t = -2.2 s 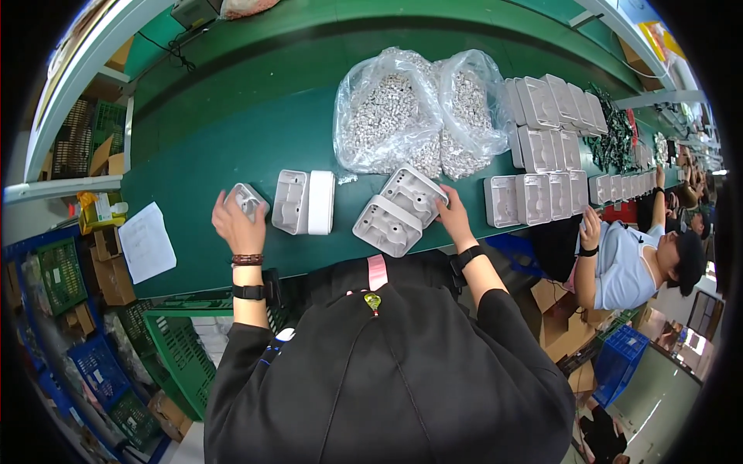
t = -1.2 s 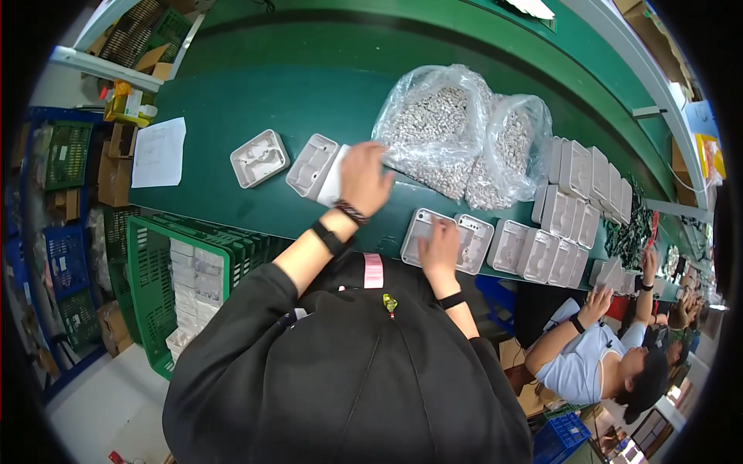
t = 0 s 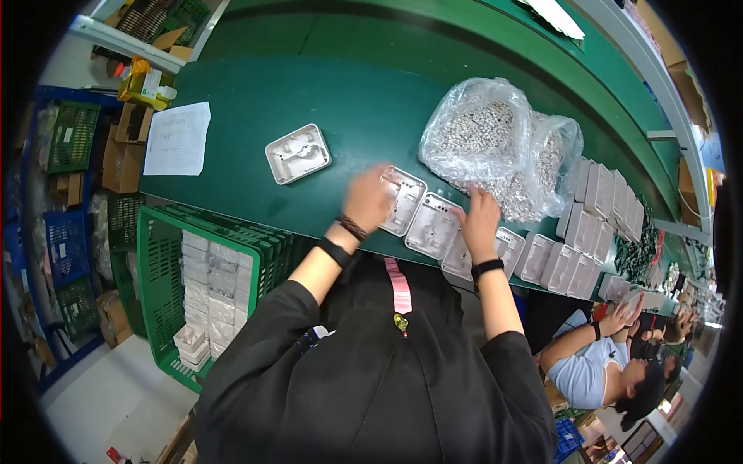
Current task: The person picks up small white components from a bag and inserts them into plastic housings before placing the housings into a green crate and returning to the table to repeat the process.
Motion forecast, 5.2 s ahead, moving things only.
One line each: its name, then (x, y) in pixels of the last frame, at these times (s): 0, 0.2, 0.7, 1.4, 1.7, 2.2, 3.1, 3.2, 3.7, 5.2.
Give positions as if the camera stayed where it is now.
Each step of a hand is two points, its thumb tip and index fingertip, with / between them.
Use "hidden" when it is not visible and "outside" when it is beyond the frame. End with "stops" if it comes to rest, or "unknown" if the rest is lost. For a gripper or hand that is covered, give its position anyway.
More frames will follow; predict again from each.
white plastic housing: (297, 154) (294, 151) (315, 166) (350, 186) (345, 194) stops
white plastic housing: hidden hidden hidden (185, 338) (185, 338) (190, 334) (202, 337) (210, 340) (226, 340) hidden
white plastic housing: hidden hidden hidden (188, 361) (188, 361) (191, 359) (192, 358) (192, 358) (192, 357) (357, 108)
white plastic housing: hidden hidden hidden (187, 352) (187, 352) (188, 347) (195, 348) (195, 348) (199, 349) (403, 120)
left hand: (381, 186)/(383, 171) (303, 164)/(297, 153) (306, 182)/(313, 176) (344, 204)/(347, 194) (198, 293)/(184, 294) (191, 336)/(185, 356) (201, 342)/(190, 344) (208, 345)/(194, 341) (202, 346)/(183, 342) (340, 122)/(326, 118)
right hand: (457, 213)/(470, 190) (486, 234)/(509, 223) (475, 253)/(499, 238) (493, 232)/(510, 216) (399, 199)/(396, 178) (296, 264)/(289, 259) (289, 286)/(286, 284) (287, 289)/(284, 287) (286, 291)/(282, 290) (418, 116)/(420, 110)

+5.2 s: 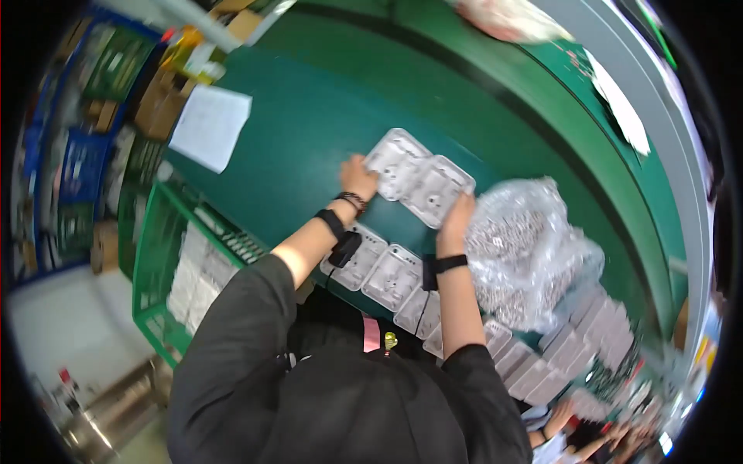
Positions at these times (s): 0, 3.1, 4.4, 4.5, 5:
handful of small white components: hidden hidden hidden (508, 209) (493, 295)
left hand: (377, 169)/(365, 159) (317, 215)/(313, 189) (517, 215)/(508, 193) (519, 214)/(504, 197) (515, 268)/(501, 298)

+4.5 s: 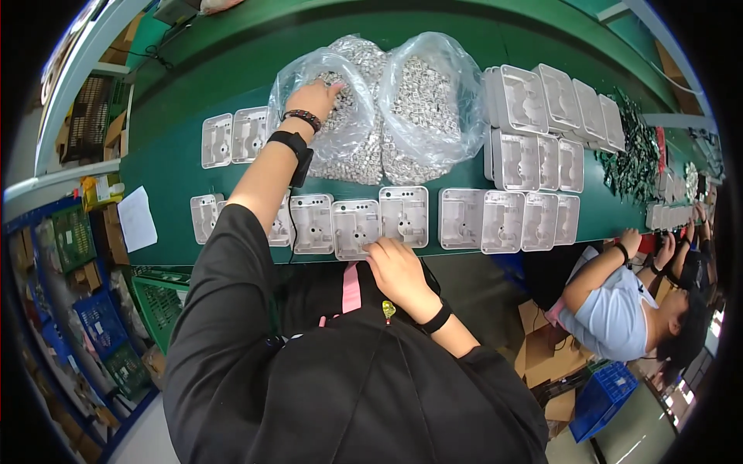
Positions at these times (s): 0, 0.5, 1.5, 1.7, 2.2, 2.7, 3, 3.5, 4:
handful of small white components: (330, 93) (334, 168) (338, 240) (337, 245) (358, 247) (318, 227) (320, 242) (314, 243) hidden
left hand: (338, 87)/(321, 88) (327, 129)/(348, 165) (347, 232)/(350, 246) (353, 249)/(347, 250) (371, 249)/(364, 245) (325, 228)/(330, 223) (326, 242)/(332, 230) (319, 244)/(327, 237) (286, 230)/(295, 227)
right hand: (372, 259)/(371, 250) (358, 207)/(363, 192) (357, 237)/(354, 229) (361, 252)/(358, 246) (419, 201)/(420, 198) (417, 195)/(417, 192) (375, 225)/(368, 212) (354, 236)/(351, 231) (372, 206)/(374, 203)

